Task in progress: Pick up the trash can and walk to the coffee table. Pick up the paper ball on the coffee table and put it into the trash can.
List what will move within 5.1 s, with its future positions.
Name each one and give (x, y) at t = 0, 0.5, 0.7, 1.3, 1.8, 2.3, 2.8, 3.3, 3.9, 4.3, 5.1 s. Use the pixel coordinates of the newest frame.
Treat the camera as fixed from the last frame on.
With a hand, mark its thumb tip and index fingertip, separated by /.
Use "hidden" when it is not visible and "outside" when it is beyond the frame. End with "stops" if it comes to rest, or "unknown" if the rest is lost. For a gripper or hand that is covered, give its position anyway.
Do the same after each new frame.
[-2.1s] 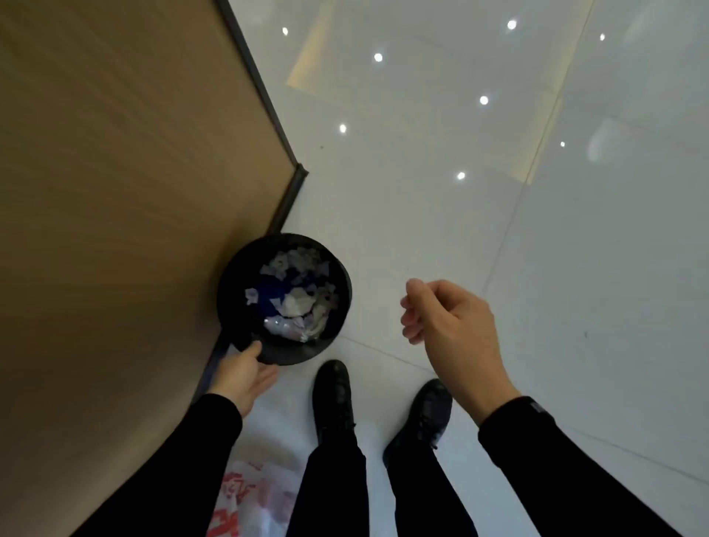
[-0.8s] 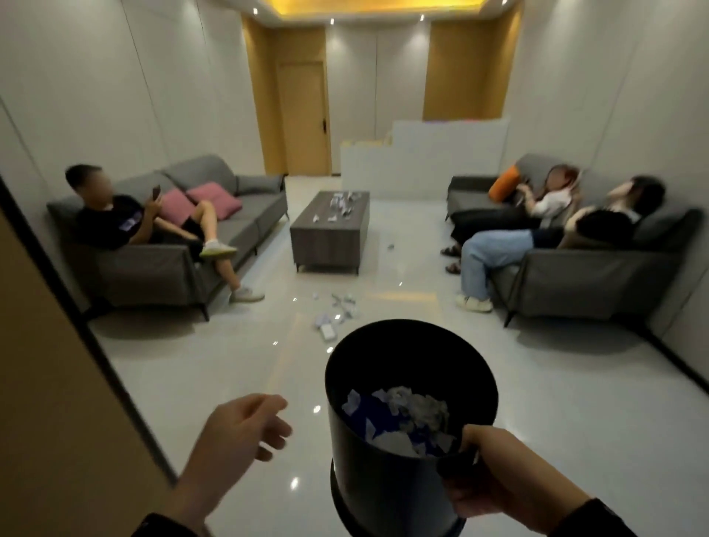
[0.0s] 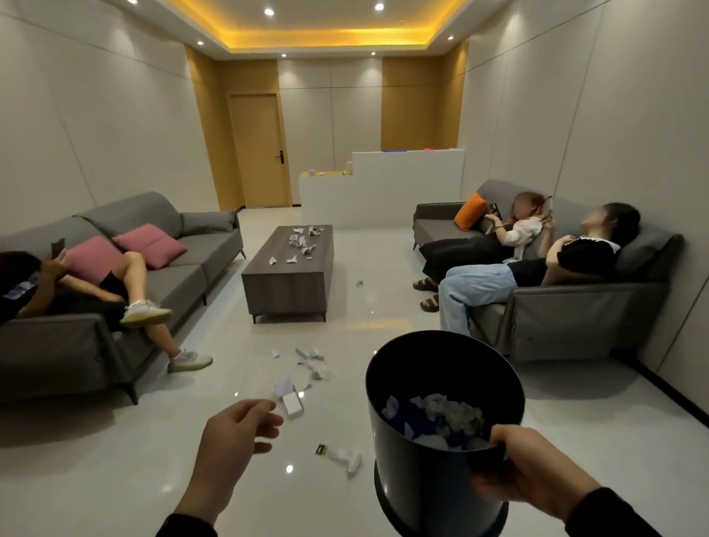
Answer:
black trash can: (443, 432) (409, 302) (405, 276) (386, 239) (376, 220) (365, 208) (352, 211) (349, 235) (347, 264) stops
left hand: (263, 403)/(276, 408) (307, 274)/(314, 276) (321, 256)/(328, 257) (335, 219)/(338, 219) (338, 202)/(340, 202) (333, 198)/(336, 198) (327, 204)/(329, 204) (334, 226)/(335, 225) (339, 255)/(341, 253) (338, 254)/(340, 252) (307, 246)/(309, 243)
right hand: (490, 449)/(480, 455) (429, 296)/(423, 300) (421, 267)/(418, 268) (396, 229)/(394, 230) (386, 210)/(384, 214) (373, 200)/(372, 203) (357, 204)/(354, 207) (355, 228)/(354, 229) (354, 258)/(353, 259) (354, 257)/(354, 259) (313, 240)/(314, 239)

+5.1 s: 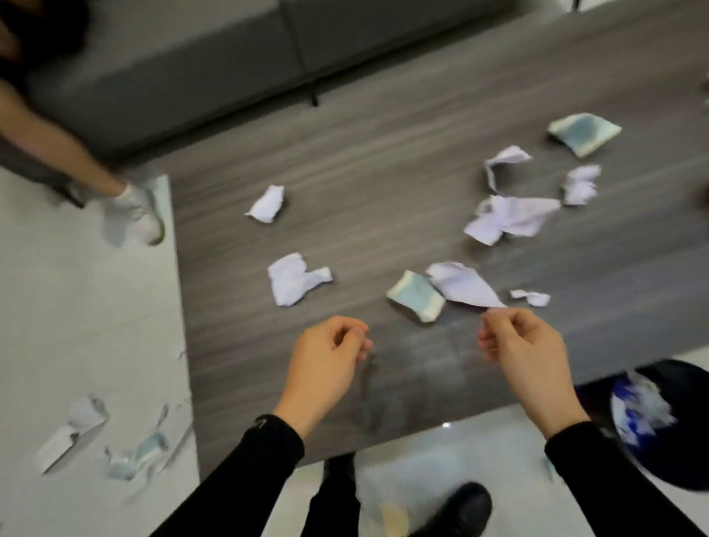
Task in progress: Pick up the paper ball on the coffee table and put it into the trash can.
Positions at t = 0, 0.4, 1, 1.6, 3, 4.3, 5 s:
small crumpled white paper: (266, 204) (266, 204) (266, 204) (306, 224) hidden hidden hidden
crumpled white paper with a tail: (295, 278) (295, 278) (264, 229) (293, 215) hidden hidden hidden
small white paper scrap: (335, 350) (335, 350) (343, 315) (352, 276) hidden hidden hidden
crushed blue paper cup: (417, 296) (402, 289) (327, 348) (370, 280) hidden hidden hidden
large crumpled white paper: (510, 218) (510, 218) (510, 218) (510, 218) (510, 218) (500, 220) (612, 222)
left hand: (355, 333)/(370, 336) (298, 295)/(284, 260) (248, 236)/(259, 220) (287, 218)/(289, 229) outside (495, 218)/(471, 216) (594, 196)/(577, 210)
right hand: (487, 314)/(481, 325) (381, 328)/(399, 285) (306, 371)/(328, 339) (353, 283)/(362, 262) outside (522, 201)/(528, 205) (640, 220)/(641, 211)

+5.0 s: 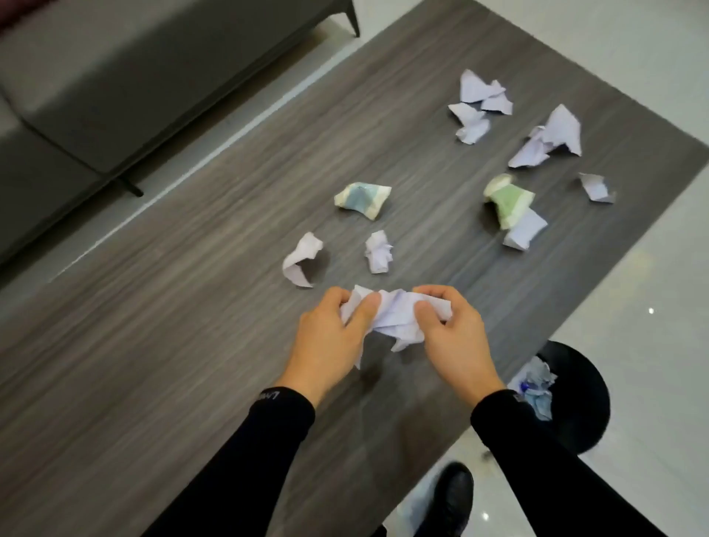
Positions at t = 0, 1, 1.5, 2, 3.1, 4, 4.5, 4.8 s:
large crumpled white paper: (394, 314) (573, 397) hidden hidden hidden hidden hidden hidden
curled white paper strip: (301, 258) (301, 258) (301, 258) (342, 195) (477, 214) hidden hidden hidden
small white paper ball: (379, 251) (379, 251) (379, 251) (383, 247) (582, 209) (655, 411) hidden hidden
crushed blue paper cup: (363, 198) (363, 198) (363, 198) (363, 198) (486, 199) (613, 361) hidden hidden
crushed green paper cup: (507, 200) (507, 200) (507, 200) (507, 200) (507, 200) (622, 400) hidden hidden
folded white paper piece: (525, 229) (525, 229) (525, 229) (525, 229) hidden (588, 386) hidden hidden
left hand: (367, 299)/(356, 322) (575, 413)/(557, 406) (365, 257)/(347, 243) (345, 195)/(348, 191) (498, 213)/(483, 205) (613, 376)/(606, 373) (618, 355)/(618, 350) (563, 205)/(570, 205)
right hand: (416, 303)/(410, 298) (618, 433)/(608, 428) (465, 268)/(468, 262) (376, 247)/(370, 237) (572, 193)/(581, 171) (631, 391)/(628, 400) (658, 364)/(648, 354) (635, 218)/(629, 207)

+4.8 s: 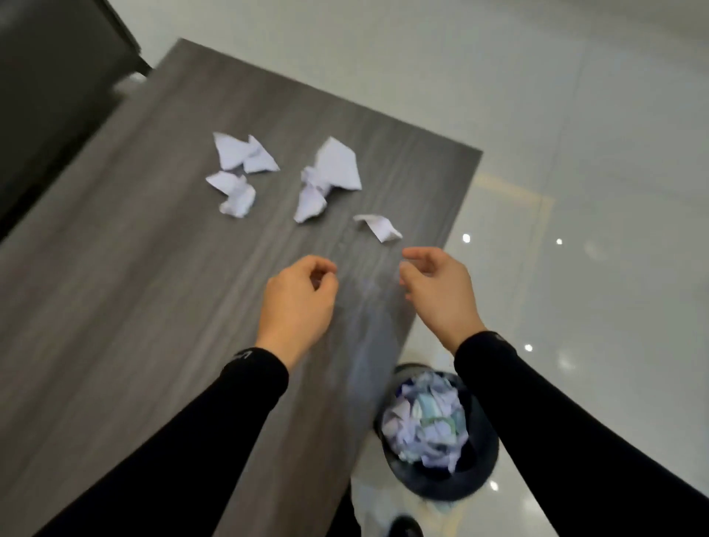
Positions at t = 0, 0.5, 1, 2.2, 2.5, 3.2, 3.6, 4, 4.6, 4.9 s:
small folded white paper scrap: (379, 227) (361, 244) (315, 197) (343, 192) (351, 281) hidden hidden hidden hidden hidden
large angular crumpled white paper: (328, 177) (328, 177) (328, 177) (312, 204) (344, 242) (506, 442) (452, 462) hidden hidden hidden
twisted white paper piece: (233, 193) (235, 193) (231, 196) (272, 199) (325, 230) (464, 374) hidden hidden hidden hidden
two-pointed white paper piece: (245, 154) (245, 154) (245, 154) (268, 188) (324, 223) (478, 379) hidden hidden hidden hidden
crushed blue paper cup: (443, 506) (443, 506) (443, 506) (443, 506) (443, 506) (443, 506) (443, 506) (443, 506) (451, 489) (553, 476)
left hand: (329, 275)/(338, 272) (231, 203)/(226, 180) (224, 200)/(221, 210) (259, 188)/(267, 170) (328, 248)/(325, 245) (485, 393)/(480, 415) (458, 444)/(440, 445) (427, 423)/(433, 422) (435, 396)/(442, 398) (427, 414)/(430, 409)
right hand: (404, 265)/(399, 252) (368, 232)/(370, 221) (290, 191)/(305, 213) (328, 195)/(334, 199) (341, 245)/(335, 250) (511, 409)/(502, 440) (474, 440)/(456, 438) (506, 505)/(499, 491) (452, 483)/(462, 487) (555, 465)/(574, 470)

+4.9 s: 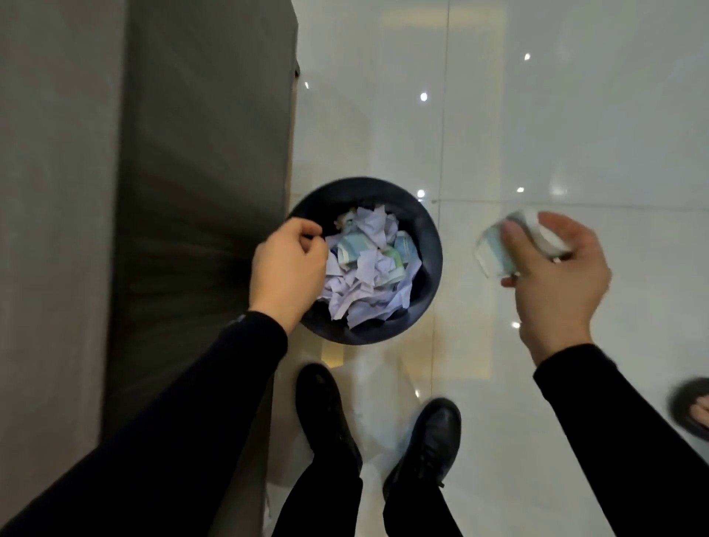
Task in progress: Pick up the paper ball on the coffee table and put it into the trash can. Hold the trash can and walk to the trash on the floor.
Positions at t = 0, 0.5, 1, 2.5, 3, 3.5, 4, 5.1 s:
crushed blue paper cup: (512, 245) (320, 254) (320, 254) hidden hidden hidden hidden hidden
left hand: (318, 238)/(324, 231) (273, 293)/(283, 281) (266, 433)/(272, 416) unknown
right hand: (504, 219)/(534, 214) (432, 305)/(437, 285) (453, 437)/(442, 418) unknown

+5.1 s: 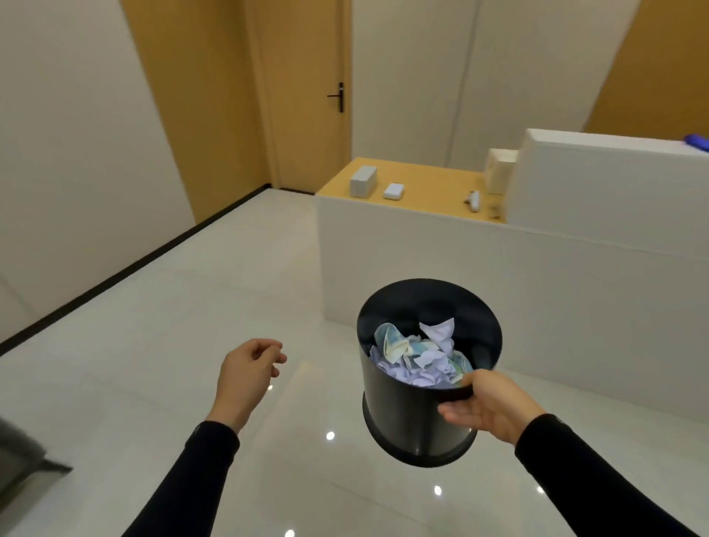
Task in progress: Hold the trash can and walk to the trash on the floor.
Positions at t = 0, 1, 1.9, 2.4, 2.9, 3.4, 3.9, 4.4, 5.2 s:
black trash can: (427, 368) (225, 304) (44, 310) outside outside outside outside hidden hidden
left hand: (272, 350)/(283, 346) (50, 474)/(62, 455) outside outside outside outside unknown
right hand: (460, 387)/(447, 384) (255, 294)/(242, 303) (82, 294)/(71, 306) outside outside outside outside unknown

